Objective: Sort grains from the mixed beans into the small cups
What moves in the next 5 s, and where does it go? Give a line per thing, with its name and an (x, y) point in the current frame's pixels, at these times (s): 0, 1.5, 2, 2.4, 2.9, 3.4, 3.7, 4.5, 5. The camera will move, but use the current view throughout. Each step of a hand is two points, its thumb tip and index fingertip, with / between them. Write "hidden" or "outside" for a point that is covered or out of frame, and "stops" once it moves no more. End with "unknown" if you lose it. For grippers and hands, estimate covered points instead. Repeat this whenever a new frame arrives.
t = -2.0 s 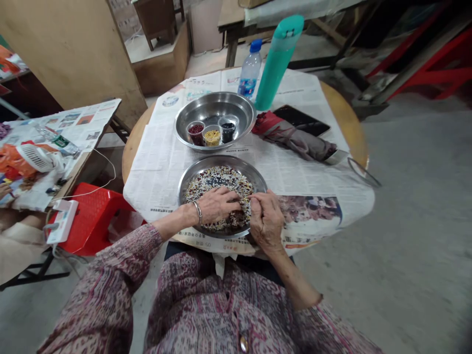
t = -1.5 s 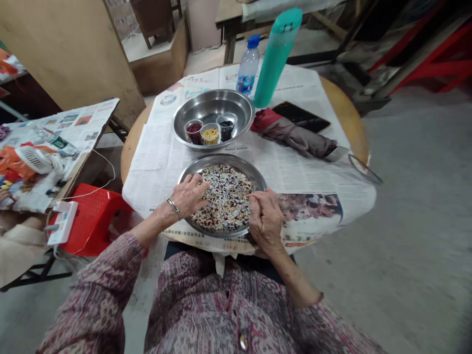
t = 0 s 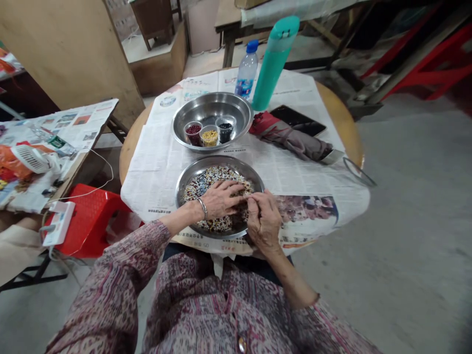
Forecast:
left hand: (236, 210)/(245, 200) (231, 181)/(233, 178) (226, 200)/(225, 186) (224, 225)/(226, 224) (206, 196)/(210, 190) (220, 216)/(226, 209) (227, 195)/(228, 194) (207, 182)/(208, 183) (192, 187)/(198, 188)

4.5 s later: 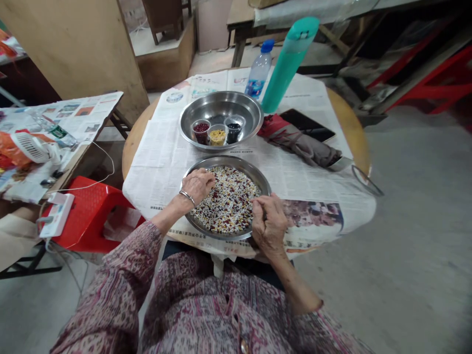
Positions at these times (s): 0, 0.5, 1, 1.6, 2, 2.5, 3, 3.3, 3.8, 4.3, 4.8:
left hand: (213, 182)/(213, 183) (197, 185)/(203, 187) (187, 187)/(194, 179) stops
right hand: (256, 204)/(250, 205) (253, 205)/(248, 205) (234, 219)/(230, 220) (213, 189)/(210, 185) (210, 191)/(208, 188) (212, 198)/(208, 195) (225, 192)/(221, 190) (232, 205)/(230, 200) (199, 219)/(192, 221) (232, 179)/(225, 177) (205, 220)/(202, 216)

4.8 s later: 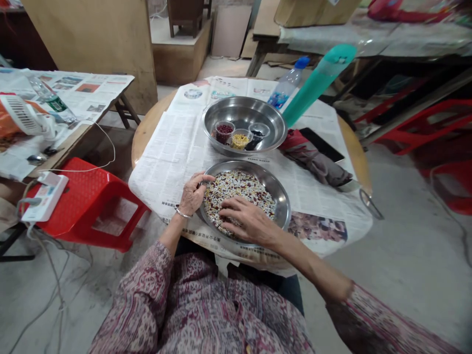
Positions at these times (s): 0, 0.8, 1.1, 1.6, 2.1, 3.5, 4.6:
right hand: (224, 221)/(219, 217) (225, 224)/(217, 222) (243, 205)/(238, 204) (235, 205)/(228, 201) (250, 186)/(244, 183) (246, 135)/(242, 136) (230, 175)/(228, 178)

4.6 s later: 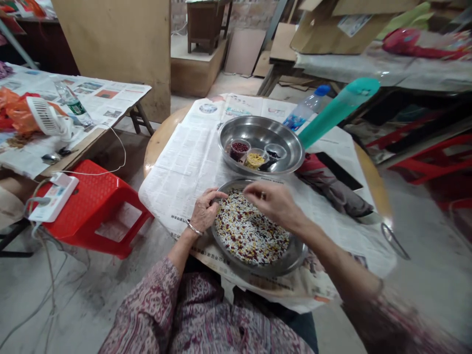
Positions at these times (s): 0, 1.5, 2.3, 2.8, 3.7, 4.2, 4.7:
right hand: (246, 195)/(243, 197) (254, 208)/(248, 206) (260, 238)/(258, 242) (254, 231)/(247, 222) (261, 240)/(252, 240) (249, 220)/(244, 212) (256, 237)/(249, 238)

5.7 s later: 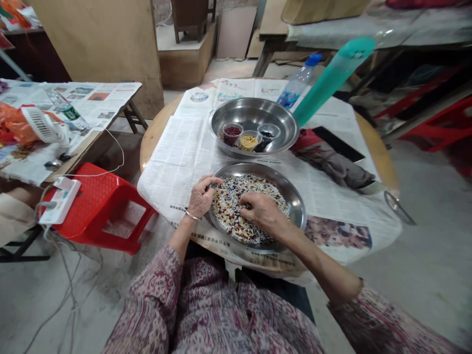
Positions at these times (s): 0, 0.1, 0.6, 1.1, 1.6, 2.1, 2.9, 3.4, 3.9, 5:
left hand: (211, 190)/(222, 184) (211, 190)/(222, 184) (211, 190)/(222, 184) (211, 190)/(222, 183) (211, 188)/(221, 182) (211, 188)/(221, 183) (208, 192)/(217, 182) (206, 191)/(214, 183) (206, 192)/(215, 183) (235, 226)/(237, 209)
right hand: (244, 208)/(237, 208) (243, 210)/(238, 212) (256, 234)/(249, 236) (254, 203)/(247, 199) (241, 204)/(233, 207) (245, 194)/(242, 188) (248, 196)/(242, 196) (274, 161)/(270, 160) unknown

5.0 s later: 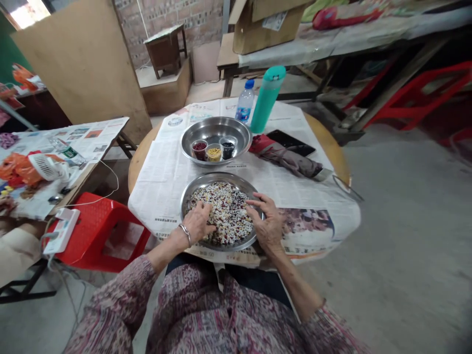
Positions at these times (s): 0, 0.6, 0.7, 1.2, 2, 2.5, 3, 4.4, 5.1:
left hand: (215, 229)/(214, 213) (240, 210)/(237, 190) (237, 220)/(233, 194) (236, 232)/(244, 232) (224, 238)/(229, 218) (236, 206)/(238, 193) (222, 200)/(224, 202) (222, 231)/(227, 216) (252, 213)/(248, 199)
right hand: (250, 206)/(246, 202) (260, 200)/(249, 199) (259, 200)/(249, 200) (259, 201)/(248, 200) (257, 202)/(248, 202) (259, 201)/(249, 200) (261, 201)/(249, 200) (260, 201)/(249, 201) (261, 201)/(255, 196)

